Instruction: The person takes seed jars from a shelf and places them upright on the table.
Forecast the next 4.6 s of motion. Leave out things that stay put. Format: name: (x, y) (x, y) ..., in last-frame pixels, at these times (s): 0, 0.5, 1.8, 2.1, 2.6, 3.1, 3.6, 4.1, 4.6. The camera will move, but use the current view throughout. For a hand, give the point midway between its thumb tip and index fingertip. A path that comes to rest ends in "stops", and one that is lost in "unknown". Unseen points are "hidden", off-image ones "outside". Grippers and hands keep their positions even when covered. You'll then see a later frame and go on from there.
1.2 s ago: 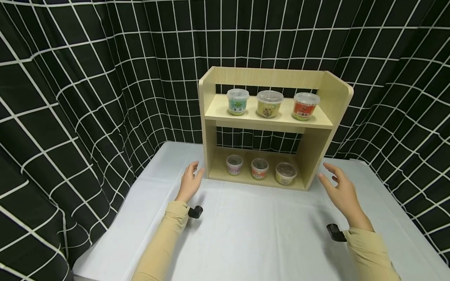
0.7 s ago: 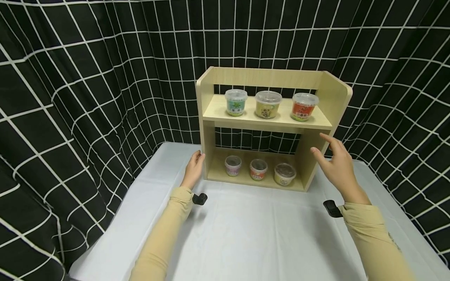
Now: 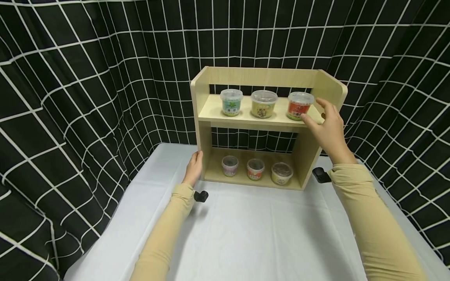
seed jar with red label: (300, 105) (300, 105) (303, 102) (296, 104) (266, 127) (247, 151) (232, 168) (228, 180) (229, 186)
right hand: (314, 106) (312, 99) (311, 98) (304, 101) (276, 126) (256, 148) (240, 166) (235, 179) (235, 184)

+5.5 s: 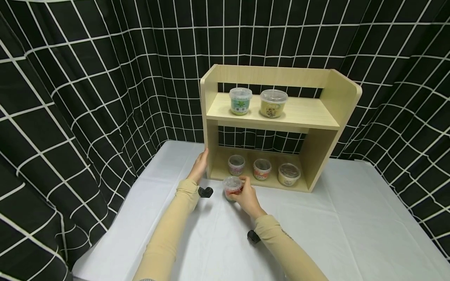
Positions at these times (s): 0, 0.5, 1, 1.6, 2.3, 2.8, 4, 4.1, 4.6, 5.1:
right hand: (238, 187) (238, 189) (238, 190) (246, 180) (268, 145) (279, 119) (284, 101) stops

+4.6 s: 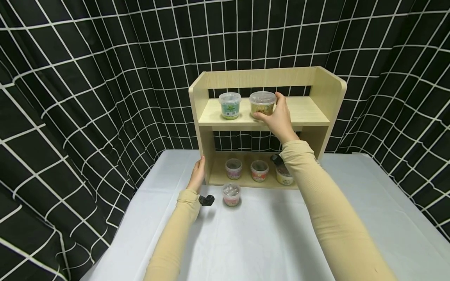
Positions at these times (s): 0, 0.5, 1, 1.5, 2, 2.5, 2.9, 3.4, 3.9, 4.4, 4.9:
wide seed jar with yellow label: (262, 105) (263, 105) (263, 105) (263, 106) (261, 110) (254, 128) (255, 150) (256, 171) (258, 184) (258, 191) (259, 194)
right hand: (270, 103) (270, 103) (271, 103) (271, 106) (269, 112) (263, 132) (263, 153) (265, 173) (266, 185) (266, 191) (267, 193)

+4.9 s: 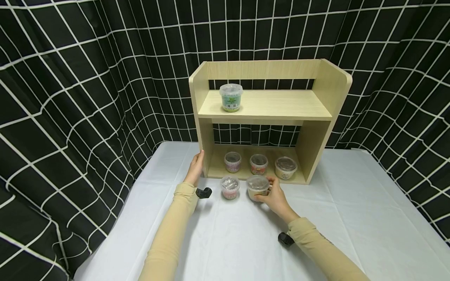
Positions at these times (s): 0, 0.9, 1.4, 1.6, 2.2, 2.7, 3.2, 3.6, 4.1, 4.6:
right hand: (266, 187) (267, 190) (266, 192) (267, 192) (269, 182) (269, 157) (266, 133) (254, 118) (248, 103) (243, 96)

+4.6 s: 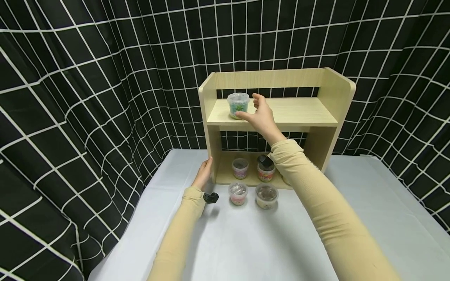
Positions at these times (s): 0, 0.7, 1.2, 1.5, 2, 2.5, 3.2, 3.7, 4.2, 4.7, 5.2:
seed jar with green label: (238, 105) (239, 105) (238, 106) (238, 106) (239, 103) (234, 111) (253, 142) (273, 155) (289, 170) (295, 183) (297, 190)
right hand: (249, 103) (245, 102) (244, 103) (245, 103) (246, 101) (243, 109) (263, 139) (283, 153) (299, 170) (305, 182) (307, 189)

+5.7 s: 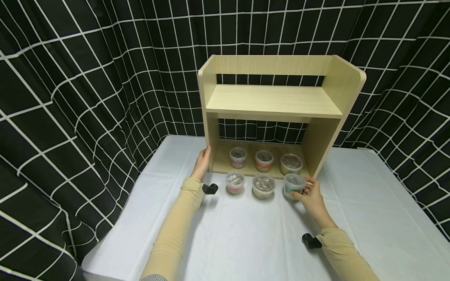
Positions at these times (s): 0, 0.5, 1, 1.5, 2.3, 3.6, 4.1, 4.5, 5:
right hand: (304, 185) (304, 186) (303, 188) (302, 189) (309, 182) (303, 154) (300, 158) (300, 160) (296, 163)

